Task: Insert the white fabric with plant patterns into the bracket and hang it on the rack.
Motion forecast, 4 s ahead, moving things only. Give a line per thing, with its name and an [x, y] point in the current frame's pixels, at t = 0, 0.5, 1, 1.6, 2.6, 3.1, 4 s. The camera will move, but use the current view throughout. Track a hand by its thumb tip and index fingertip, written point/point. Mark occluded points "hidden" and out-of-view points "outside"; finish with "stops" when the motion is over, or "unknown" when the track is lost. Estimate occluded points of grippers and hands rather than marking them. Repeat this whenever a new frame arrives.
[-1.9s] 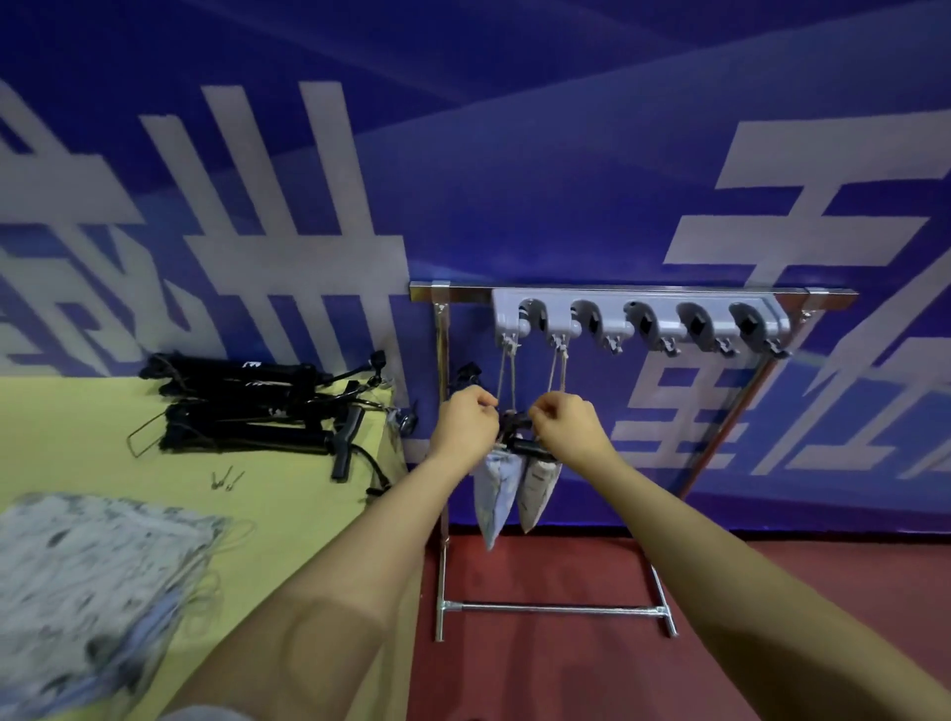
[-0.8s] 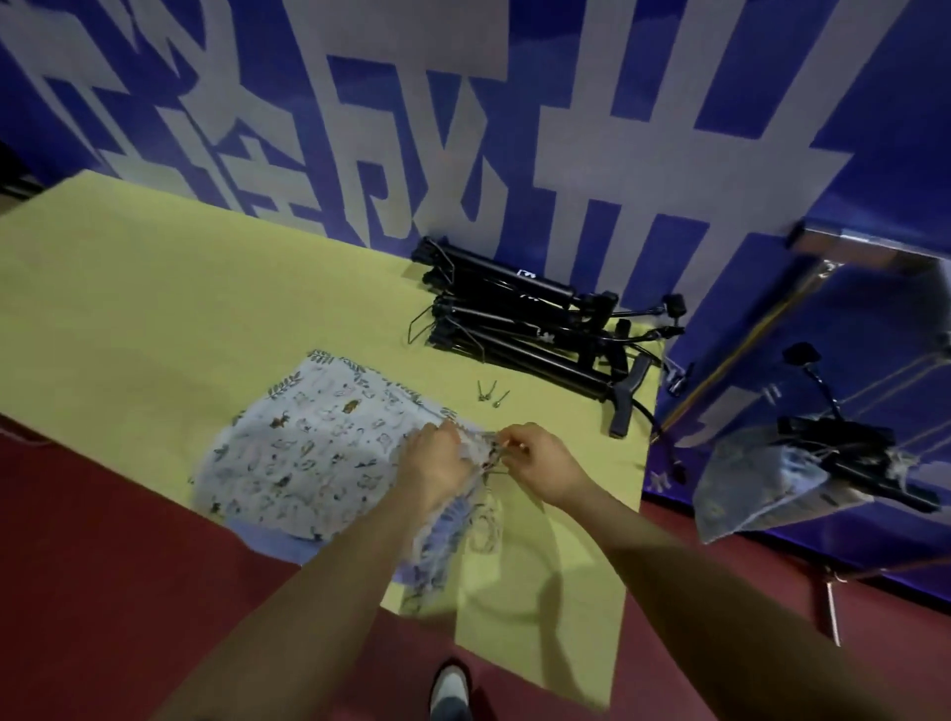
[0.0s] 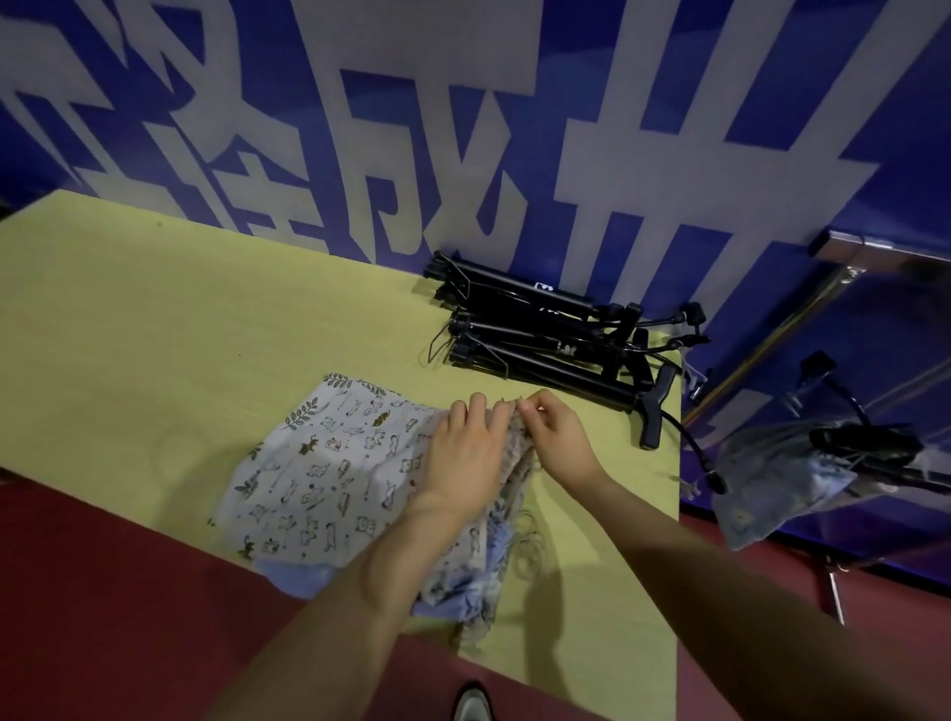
white animal-print drawstring bag: [371, 479] [456, 481] [413, 437] [438, 449] [435, 433] [443, 428] [436, 448]
black hand pump: [553, 373] [553, 373] [553, 373] [553, 373] [553, 373] [566, 365] [555, 350]
small metal inflation needle: [530, 412] [529, 414] [528, 417] [500, 379] hidden hidden hidden
left hand: [488, 456]/[496, 412] [434, 422]/[469, 350] [471, 405]/[478, 322] [443, 406]/[464, 327] [412, 365]/[430, 289] [450, 347]/[458, 293] [460, 379]/[450, 320]
right hand: [519, 400]/[519, 420] [523, 375]/[519, 367] [538, 420]/[528, 401] [499, 378]/[500, 382] [495, 369]/[469, 349] [541, 337]/[537, 324] [535, 353]/[546, 324]

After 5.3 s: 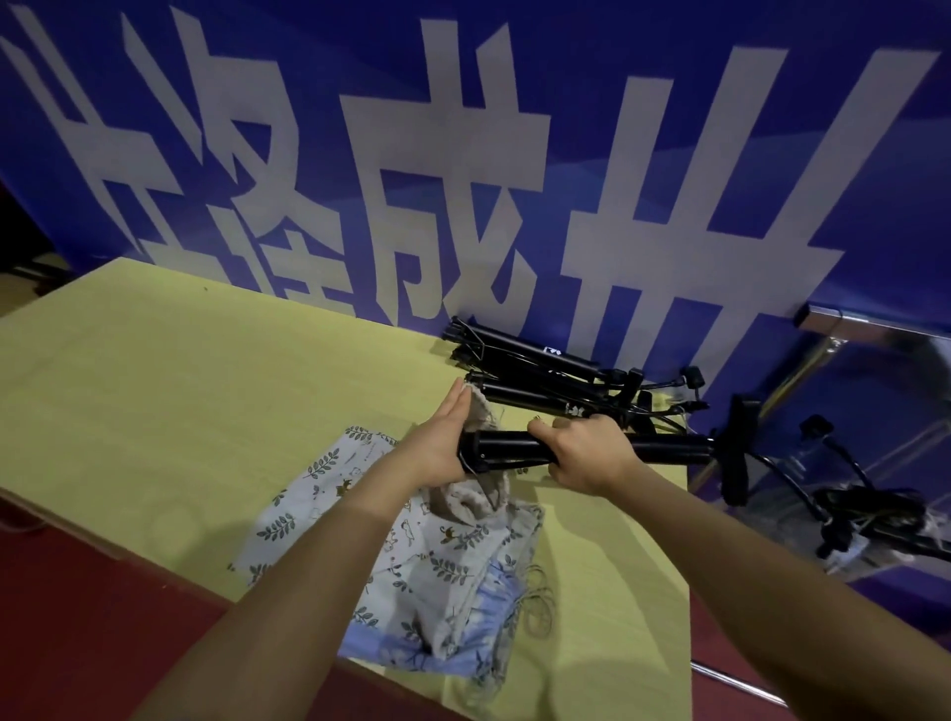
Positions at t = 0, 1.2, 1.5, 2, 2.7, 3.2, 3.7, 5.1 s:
white animal-print drawstring bag: [443, 513] [442, 497] [443, 493] [444, 495] [431, 494] [406, 501] [385, 502] [407, 449]
black hand pump: [602, 447] [524, 331] [498, 319] [504, 329] [491, 368] [421, 389] [385, 379] [441, 371]
left hand: [466, 470]/[467, 378] [477, 403]/[450, 392] [464, 398]/[439, 394] [464, 404]/[442, 397] [430, 379]/[432, 327] [386, 389]/[376, 330] [350, 395]/[359, 310] [376, 367]/[419, 320]
right hand: [549, 447]/[532, 421] [485, 417]/[503, 369] [489, 395]/[489, 398] [481, 381]/[470, 346] [460, 399]/[469, 388] [402, 436]/[421, 419] [416, 428]/[418, 410] [501, 246]/[481, 270]

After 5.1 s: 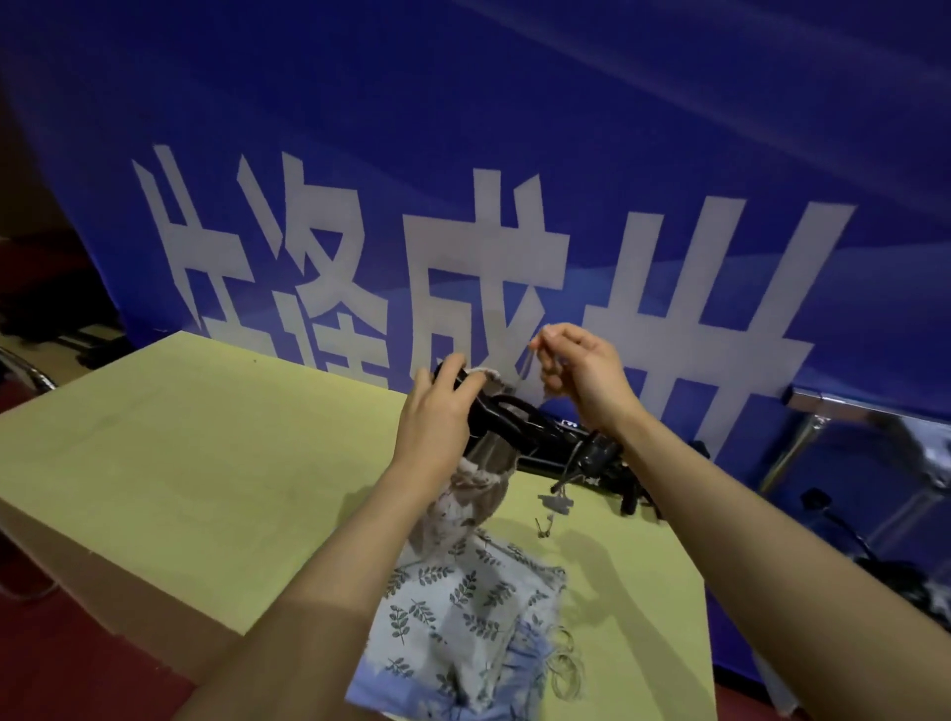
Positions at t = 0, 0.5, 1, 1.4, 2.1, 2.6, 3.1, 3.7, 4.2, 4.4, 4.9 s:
white animal-print drawstring bag: [464, 491] [583, 471] [837, 647] outside outside outside outside outside [950, 634] outside outside
black hand pump: [498, 424] [634, 393] outside outside outside outside outside outside outside outside outside
left hand: [437, 422]/[474, 386] [577, 371]/[618, 330] [914, 579]/[947, 520] outside outside outside outside outside outside outside outside
right hand: [544, 330]/[530, 347] [748, 228]/[721, 266] outside outside outside outside outside outside outside outside outside

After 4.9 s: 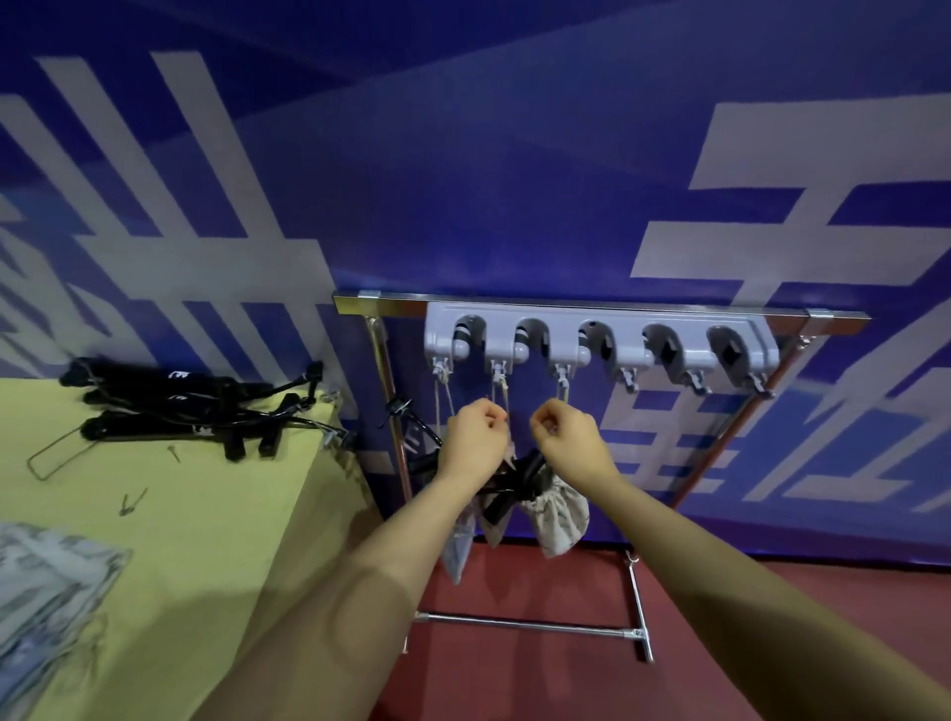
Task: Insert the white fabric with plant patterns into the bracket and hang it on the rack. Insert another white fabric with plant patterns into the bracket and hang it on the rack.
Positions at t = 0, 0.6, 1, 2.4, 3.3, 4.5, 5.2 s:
white leaf-print drawstring bag: [45, 595] [45, 595] [45, 595] [78, 575] [72, 600] [79, 579] [99, 589]
left hand: [496, 422]/[507, 420] [252, 466]/[263, 471] [31, 563]/[54, 557] outside/[26, 506] [6, 518]/[26, 481] outside/[12, 459] [53, 451]/[64, 425]
right hand: [535, 423]/[533, 431] [293, 457]/[293, 466] [105, 535]/[92, 543] [82, 492]/[76, 493] [147, 496]/[143, 493] [47, 483]/[51, 470] [143, 414]/[166, 387]

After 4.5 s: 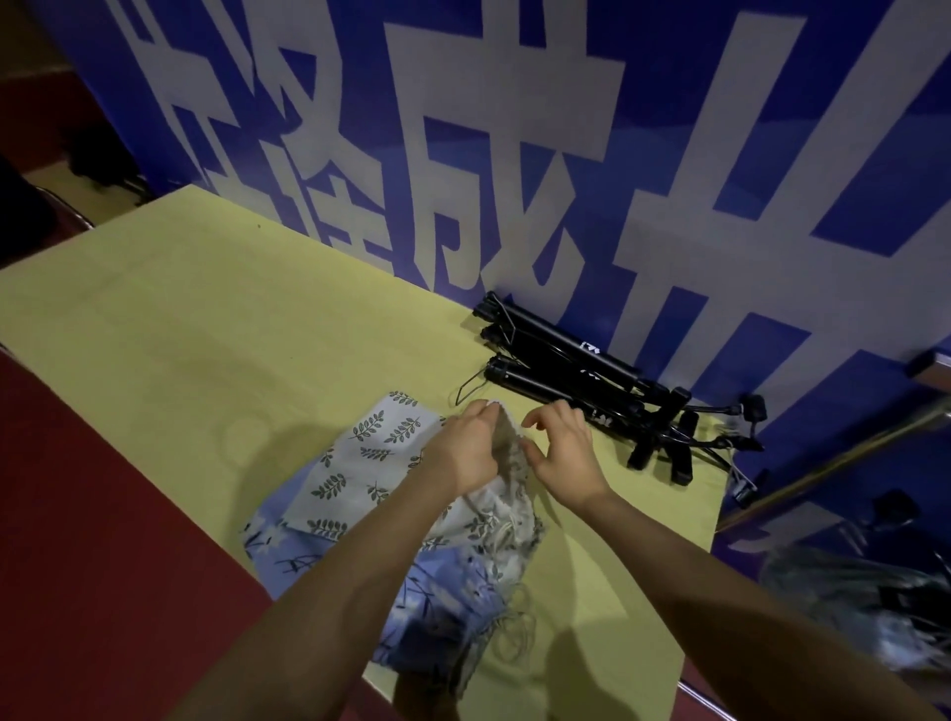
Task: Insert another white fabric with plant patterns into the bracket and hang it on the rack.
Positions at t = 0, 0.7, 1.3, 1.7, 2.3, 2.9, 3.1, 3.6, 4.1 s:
white leaf-print drawstring bag: [409, 479] [424, 471] [424, 466] [423, 464] [426, 464] [428, 476] stops
black hand pump: [576, 346] [579, 349] [577, 355] [573, 348] [583, 325] [607, 398] [634, 433] [605, 486] [590, 463]
left hand: [481, 453]/[496, 399] [514, 398]/[515, 371] [520, 397]/[516, 370] [513, 401]/[510, 373] [489, 414]/[491, 372] [494, 448]/[498, 392] [491, 468]/[499, 408] [470, 477]/[488, 407] [492, 468]/[521, 399]
right hand: [523, 437]/[525, 425] [567, 382]/[586, 360] [581, 358]/[602, 352] [579, 356]/[595, 349] [606, 353]/[612, 334] [642, 432]/[648, 398] [665, 479]/[666, 437] [655, 508]/[633, 466] [649, 492]/[627, 462]

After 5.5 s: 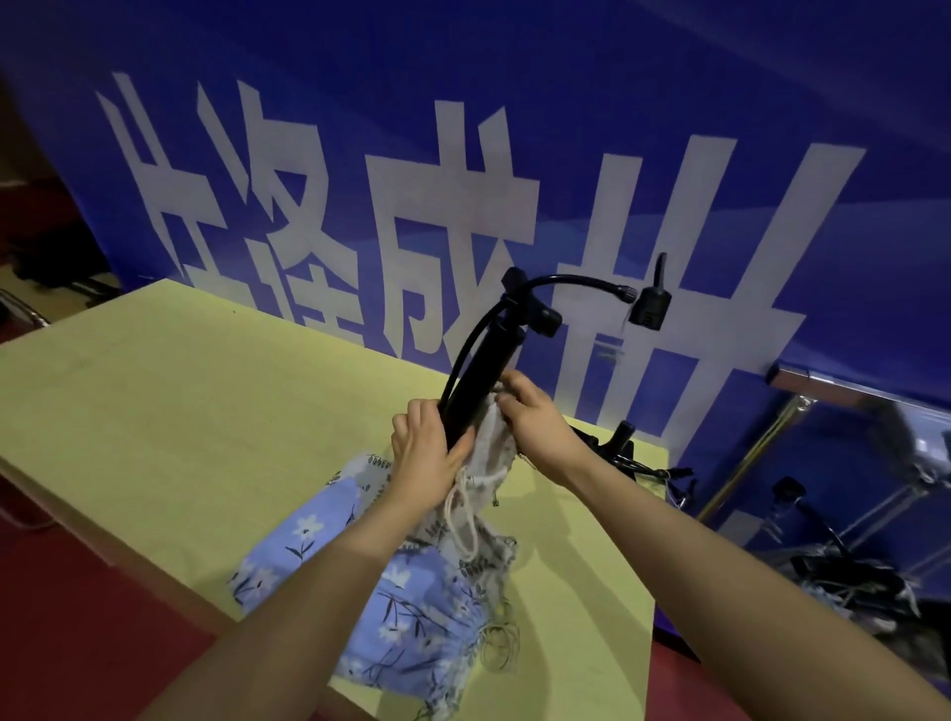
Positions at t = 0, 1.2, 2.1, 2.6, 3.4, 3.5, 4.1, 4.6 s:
white leaf-print drawstring bag: [453, 498] [437, 500] [458, 496] [466, 494] [454, 490] [457, 485] [490, 434] [534, 541]
black hand pump: [478, 379] [463, 394] [479, 381] [476, 376] [485, 382] [489, 385] [488, 320] [496, 383]
left hand: [468, 424]/[441, 413] [428, 421]/[477, 348] [458, 407]/[486, 345] [452, 412]/[486, 344] [459, 386]/[491, 344] [463, 382]/[503, 335] [475, 326]/[516, 273] [480, 397]/[510, 367]
right hand: [498, 393]/[481, 368] [442, 428]/[453, 414] [502, 444]/[502, 440] [505, 437]/[512, 449] [502, 359]/[508, 370] [502, 346]/[509, 387] [533, 227]/[552, 289] [529, 268]/[541, 315]

